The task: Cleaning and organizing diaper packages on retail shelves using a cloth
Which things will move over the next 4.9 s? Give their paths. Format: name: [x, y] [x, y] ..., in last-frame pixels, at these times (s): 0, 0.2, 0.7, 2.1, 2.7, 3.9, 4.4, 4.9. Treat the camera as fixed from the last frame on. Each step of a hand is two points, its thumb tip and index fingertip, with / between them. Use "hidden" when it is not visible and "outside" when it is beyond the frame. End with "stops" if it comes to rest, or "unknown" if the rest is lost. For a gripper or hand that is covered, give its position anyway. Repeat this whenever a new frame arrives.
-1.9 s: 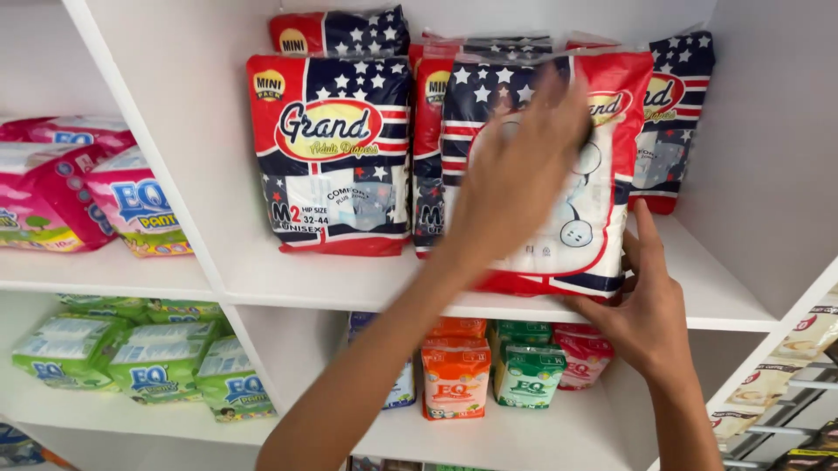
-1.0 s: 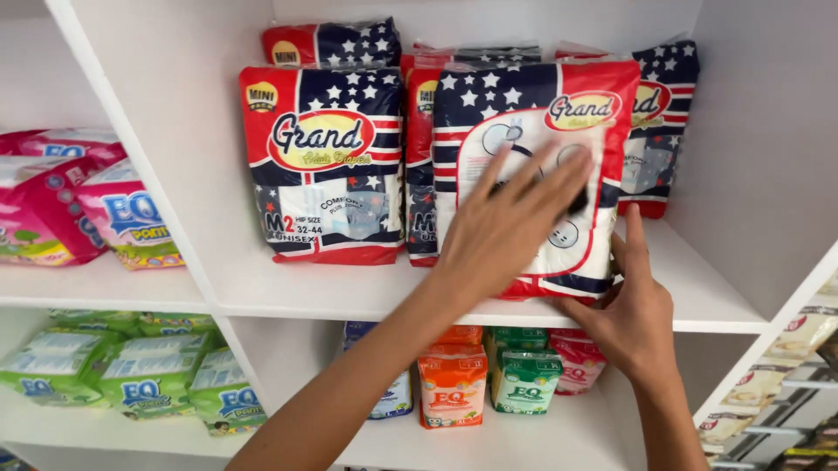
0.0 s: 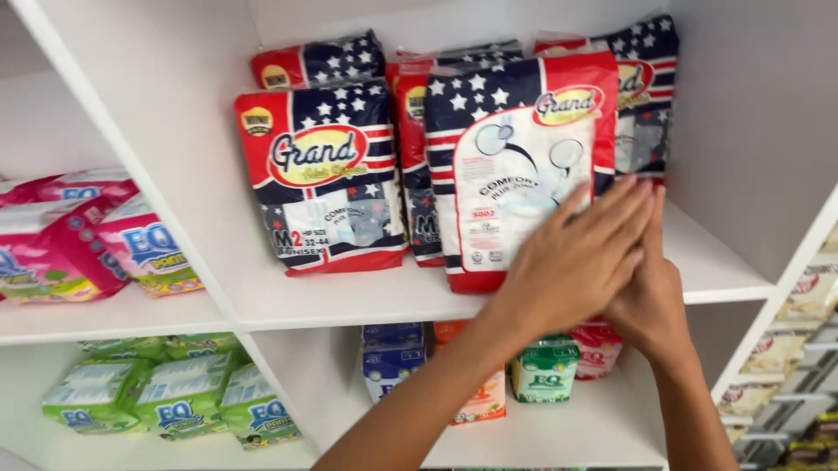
black cloth: hidden hidden hidden [475, 208] [643, 146] hidden [584, 130] [564, 192]
red and navy Grand adult diaper pack: [521, 173] [534, 176] [537, 170] [540, 164] [545, 170] [540, 179] [546, 171] [548, 170]
left hand: [643, 260]/[659, 201] [552, 270]/[577, 223] [563, 206]/[580, 154] [475, 196]/[442, 158] [663, 143]/[678, 88] [644, 159]/[648, 95] [573, 160]/[578, 103] [519, 195]/[588, 157]
right hand: [601, 278]/[661, 190] [573, 287]/[671, 190] [583, 285]/[673, 185] [572, 278]/[659, 182] [579, 281]/[674, 187] [576, 275]/[686, 191] [583, 269]/[699, 186] [586, 273]/[692, 185]

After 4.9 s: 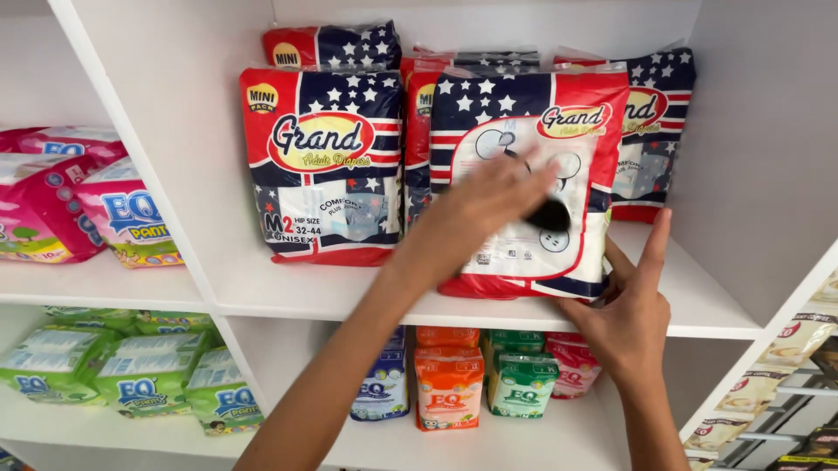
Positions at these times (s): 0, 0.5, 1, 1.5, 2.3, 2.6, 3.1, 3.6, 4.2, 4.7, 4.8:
black cloth: [540, 209] [650, 231] [590, 252] [610, 261] [524, 302] [566, 317] [611, 186] [543, 197] [482, 110] [604, 83] [618, 150]
left hand: [495, 209]/[565, 176] [626, 247]/[671, 186] [584, 215]/[627, 182] [573, 299]/[555, 224] [499, 275]/[512, 264] [537, 308]/[545, 250] [508, 139]/[456, 82] [475, 144]/[435, 106] [474, 165]/[438, 120] [478, 161]/[441, 119] [480, 160]/[438, 116]
right hand: [557, 294]/[667, 214] [585, 300]/[659, 226] [558, 300]/[607, 244] [641, 236]/[679, 239] [553, 335]/[543, 293] [588, 307]/[606, 242] [600, 205]/[626, 197] [497, 241]/[518, 193] [464, 167]/[465, 102] [582, 133]/[597, 91] [595, 157]/[601, 135]

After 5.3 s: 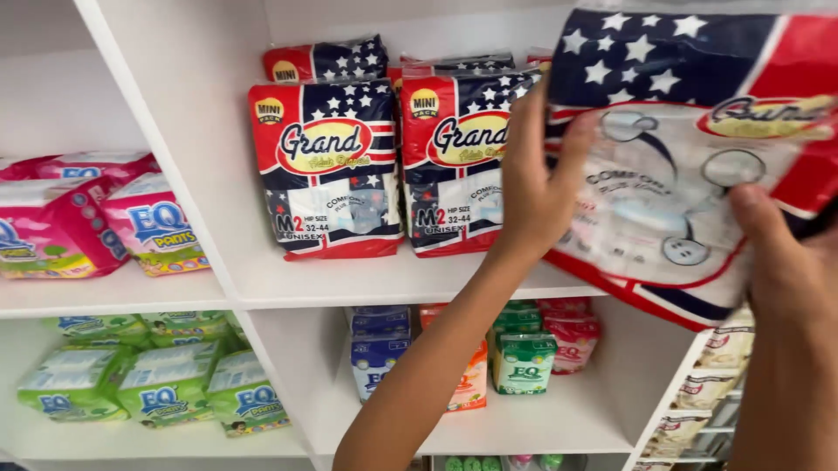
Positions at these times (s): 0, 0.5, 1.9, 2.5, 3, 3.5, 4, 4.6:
black cloth: [616, 172] [625, 202] [691, 125] [703, 108] [630, 181] [662, 234] outside [525, 337]
red and navy Grand adult diaper pack: [687, 164] [636, 176] [631, 157] [639, 146] [628, 137] [600, 165] hidden hidden
left hand: [590, 119]/[572, 69] [583, 125]/[578, 107] [617, 82]/[619, 86] [666, 99]/[654, 84] [633, 85]/[641, 31] unknown
right hand: [733, 183]/[796, 133] [631, 245]/[637, 189] [631, 177]/[678, 130] [705, 97]/[656, 85] [576, 218]/[637, 171] [659, 249]/[674, 226] outside [520, 351]/[530, 331]

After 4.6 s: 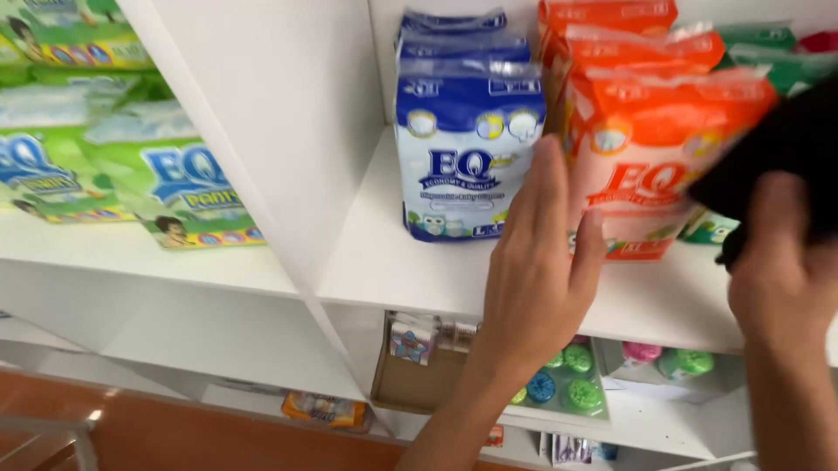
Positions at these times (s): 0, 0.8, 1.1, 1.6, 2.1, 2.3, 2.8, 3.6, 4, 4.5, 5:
black cloth: [783, 164] outside [693, 48] outside outside outside outside outside outside outside [649, 35]
left hand: [590, 222]/[552, 150] [563, 163]/[523, 30] [595, 172]/[569, 17] [570, 162]/[545, 48] [571, 135]/[546, 125] [568, 136]/[546, 121] [565, 130]/[542, 131] [587, 124]/[575, 133] [600, 107]/[582, 95] [600, 108]/[597, 101] [587, 112]/[585, 110]
right hand: [765, 190]/[796, 152] [634, 43]/outside [673, 118]/outside [719, 69]/outside [720, 71]/outside [599, 28]/outside outside [687, 18]/outside outside outside [621, 123]/outside

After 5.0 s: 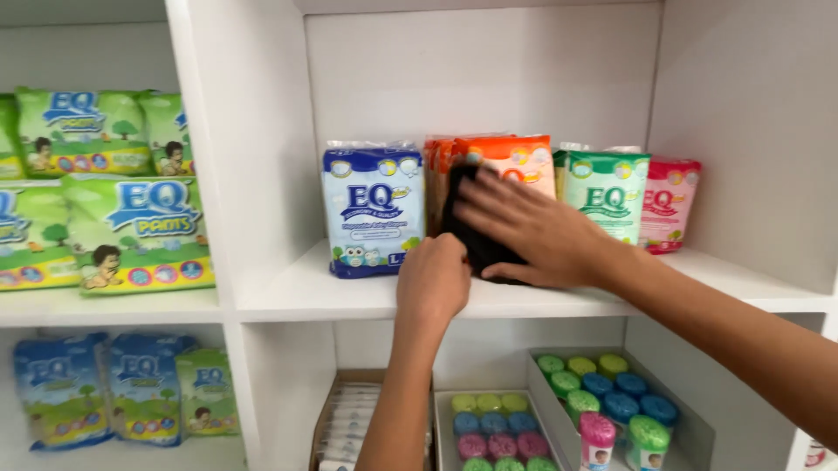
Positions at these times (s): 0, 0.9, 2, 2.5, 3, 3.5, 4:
black cloth: [477, 220] [414, 177] [344, 172] [358, 178] [364, 153] [333, 186] [374, 177]
blue EQ baby diaper pack: [375, 211] [393, 218] [389, 219] [390, 215] [380, 221] stops
left hand: [462, 261]/[464, 263] [373, 209]/[365, 220] [334, 195]/[346, 184] [338, 189]/[351, 187] [337, 190]/[347, 192] [333, 191]/[343, 197] [330, 194]/[329, 188]
right hand: [479, 264]/[460, 202] [417, 212]/[397, 166] [345, 211]/[340, 160] [352, 219]/[349, 169] [352, 191]/[347, 146] [344, 217]/[324, 180] [359, 205]/[359, 159]

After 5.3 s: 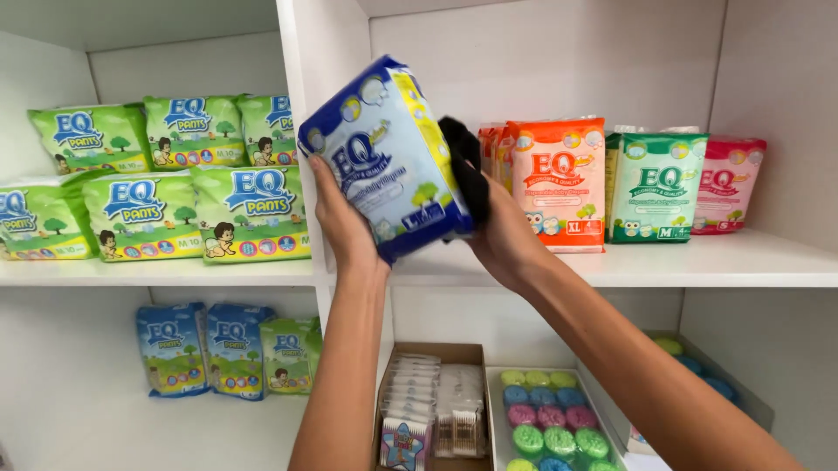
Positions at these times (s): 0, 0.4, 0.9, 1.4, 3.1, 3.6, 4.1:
black cloth: [466, 173] [492, 175] [469, 190] [438, 144] hidden hidden hidden
blue EQ baby diaper pack: [384, 162] [420, 181] [406, 147] [399, 175] [387, 169] hidden hidden
left hand: [318, 152]/[349, 145] [370, 145]/[394, 169] [357, 161]/[390, 182] [350, 165]/[359, 171] unknown
right hand: [462, 177]/[441, 183] [477, 168]/[450, 169] [425, 235]/[461, 175] [439, 135]/[439, 122] unknown

